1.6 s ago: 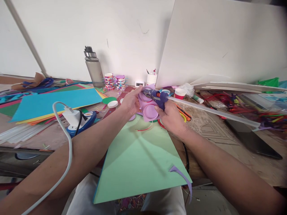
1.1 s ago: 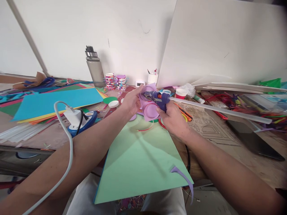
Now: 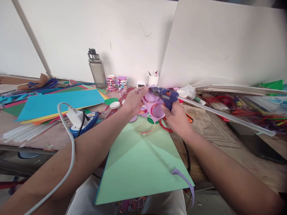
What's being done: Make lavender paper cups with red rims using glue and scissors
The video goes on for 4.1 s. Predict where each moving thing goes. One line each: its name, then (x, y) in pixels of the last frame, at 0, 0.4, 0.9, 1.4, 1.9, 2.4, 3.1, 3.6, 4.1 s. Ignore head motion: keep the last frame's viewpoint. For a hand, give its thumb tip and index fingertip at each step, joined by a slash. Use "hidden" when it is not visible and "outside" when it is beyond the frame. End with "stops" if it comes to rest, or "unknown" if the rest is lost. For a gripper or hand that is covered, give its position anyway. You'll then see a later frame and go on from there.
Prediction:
blue hot glue gun: (167, 96) (168, 96) (167, 97) (163, 98) (167, 96) (166, 97) (162, 100) (169, 96) (165, 97)
left hand: (152, 86)/(149, 89) (146, 87)/(146, 89) stops
right hand: (161, 106)/(162, 100) (161, 103)/(162, 99) (161, 103)/(161, 101) (159, 105)/(159, 104) (162, 104)/(162, 101) (160, 104)/(162, 103) (158, 106)/(157, 104) (163, 102)/(163, 99) (160, 104)/(161, 102)

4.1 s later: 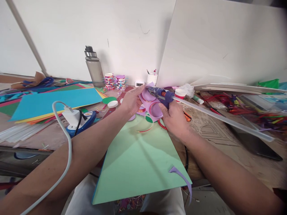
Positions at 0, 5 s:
lavender paper with two red-rimmed rings: (152, 103) (152, 86)
blue hot glue gun: (163, 96) (174, 91)
left hand: (145, 85)/(147, 86) (150, 87)/(142, 89)
right hand: (159, 103)/(159, 101) (170, 96)/(170, 91)

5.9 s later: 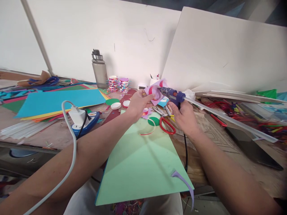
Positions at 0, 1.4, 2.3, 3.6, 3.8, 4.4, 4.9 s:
lavender paper with two red-rimmed rings: (157, 90) (156, 87) (160, 89) (164, 87) (166, 85) (159, 84) (154, 79)
blue hot glue gun: (174, 96) (173, 96) (172, 97) (170, 99) (169, 100) (175, 97) (172, 99)
left hand: (161, 93)/(150, 95) (158, 94)/(155, 91) (162, 95)/(156, 95) (162, 96)/(158, 96) (160, 96)/(156, 95) (159, 95)/(156, 90) (155, 91)/(151, 88)
right hand: (169, 102)/(170, 103) (169, 102)/(169, 99) (169, 103)/(169, 100) (167, 104)/(166, 101) (165, 106)/(164, 102) (171, 103)/(171, 99) (167, 104)/(166, 102)

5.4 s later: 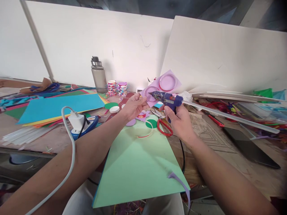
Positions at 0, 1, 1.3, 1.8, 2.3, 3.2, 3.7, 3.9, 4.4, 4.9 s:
lavender paper with two red-rimmed rings: (160, 87) (159, 88) (157, 87) (153, 90) (152, 89) (150, 100) (151, 102) (151, 99) (150, 95) (154, 94)
blue hot glue gun: (169, 100) (166, 102) (165, 102) (166, 102) (170, 100) (164, 104) (164, 104) (165, 104) (163, 107) (166, 104)
left hand: (149, 97)/(148, 95) (147, 96)/(146, 92) (146, 95)/(143, 93) (145, 97)/(141, 95) (145, 96)/(140, 95) (149, 103)/(147, 102) (152, 104)/(151, 103) (153, 104)/(150, 101) stops
right hand: (165, 106)/(163, 109) (162, 107)/(161, 112) (162, 107)/(162, 112) (162, 106)/(160, 107) (164, 104)/(163, 107) (162, 108)/(161, 107) (162, 108)/(161, 106) (163, 108)/(163, 106) (162, 110)/(162, 111) (162, 109)/(165, 115)

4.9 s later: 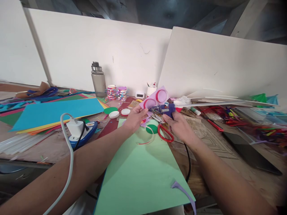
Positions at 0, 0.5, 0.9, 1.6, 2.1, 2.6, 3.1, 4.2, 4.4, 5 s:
lavender paper with two red-rimmed rings: (155, 99) (156, 99) (160, 99) (152, 99) (149, 99) (158, 102) (159, 104) (156, 106) (158, 106) (159, 110)
left hand: (152, 109)/(151, 105) (150, 108)/(149, 104) (150, 110)/(150, 103) (148, 107)/(146, 104) (146, 104)/(143, 102) (148, 108)/(146, 106) (149, 107)/(149, 105) (145, 105)/(145, 104) (146, 105)/(147, 105) (150, 108)/(151, 108)
right hand: (163, 115)/(166, 120) (166, 112)/(164, 114) (164, 113)/(163, 117) (162, 114)/(161, 114) (164, 112)/(162, 112) (163, 113)/(161, 113) (162, 113)/(160, 111) (162, 114)/(161, 115) (162, 115)/(161, 115) (164, 113)/(163, 113)

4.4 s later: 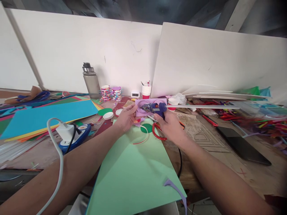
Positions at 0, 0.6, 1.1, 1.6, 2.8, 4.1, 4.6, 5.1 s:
lavender paper with two red-rimmed rings: (151, 106) (152, 109) (150, 107) (148, 103) (150, 107) (141, 108) (143, 110) (144, 113)
blue hot glue gun: (157, 109) (159, 107) (158, 109) (159, 108) (155, 110) hidden (187, 118) (184, 123)
left hand: (139, 105)/(140, 105) (143, 108)/(144, 108) (142, 107)/(140, 109) (141, 104)/(137, 107) (142, 107)/(140, 108) (130, 102)/(129, 102) (133, 104)/(132, 102) (135, 103)/(134, 103)

